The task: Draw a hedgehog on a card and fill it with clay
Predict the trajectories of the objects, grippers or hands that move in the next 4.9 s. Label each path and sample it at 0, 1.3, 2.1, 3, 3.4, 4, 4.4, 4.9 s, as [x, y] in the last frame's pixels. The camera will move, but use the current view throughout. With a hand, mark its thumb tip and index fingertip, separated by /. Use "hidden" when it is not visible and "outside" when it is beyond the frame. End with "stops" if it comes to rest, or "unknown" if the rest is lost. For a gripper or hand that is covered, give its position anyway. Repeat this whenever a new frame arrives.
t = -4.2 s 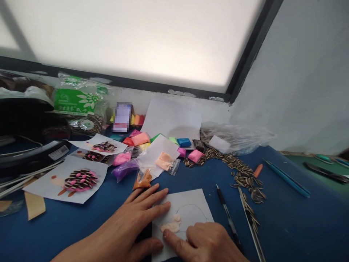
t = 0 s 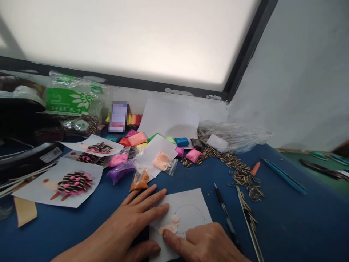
right hand: [173, 248]/[164, 232] [187, 237]/[173, 222] [177, 242]/[168, 230] [190, 233]/[172, 226] [191, 232]/[173, 227] [196, 235]/[177, 228] [190, 237]/[175, 229] [189, 240]/[176, 233]

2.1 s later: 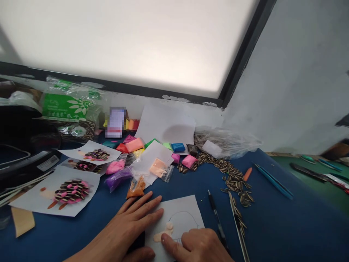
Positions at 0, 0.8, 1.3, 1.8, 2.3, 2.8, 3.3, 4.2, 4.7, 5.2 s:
right hand: [170, 248]/[162, 236] [182, 239]/[166, 232] [183, 238]/[167, 233] [188, 240]/[170, 234] [182, 243]/[169, 235] [181, 246]/[169, 239] unknown

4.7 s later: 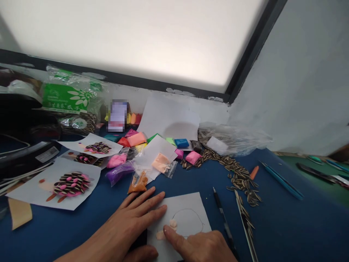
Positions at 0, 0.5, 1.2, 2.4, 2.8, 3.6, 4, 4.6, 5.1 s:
right hand: [176, 249]/[164, 229] [176, 261]/[159, 233] outside/[156, 239] unknown

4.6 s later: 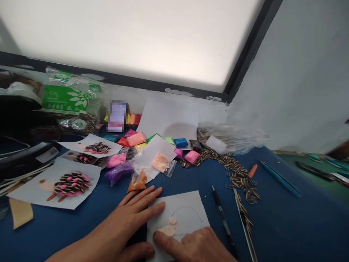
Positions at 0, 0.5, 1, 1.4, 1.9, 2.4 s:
left hand: [148, 245]/[167, 203] [150, 245]/[169, 203] [149, 248]/[169, 204] [148, 243]/[169, 202] [145, 240]/[164, 205] [142, 242]/[167, 219]
right hand: outside/[155, 237] [172, 261]/[166, 236] unknown

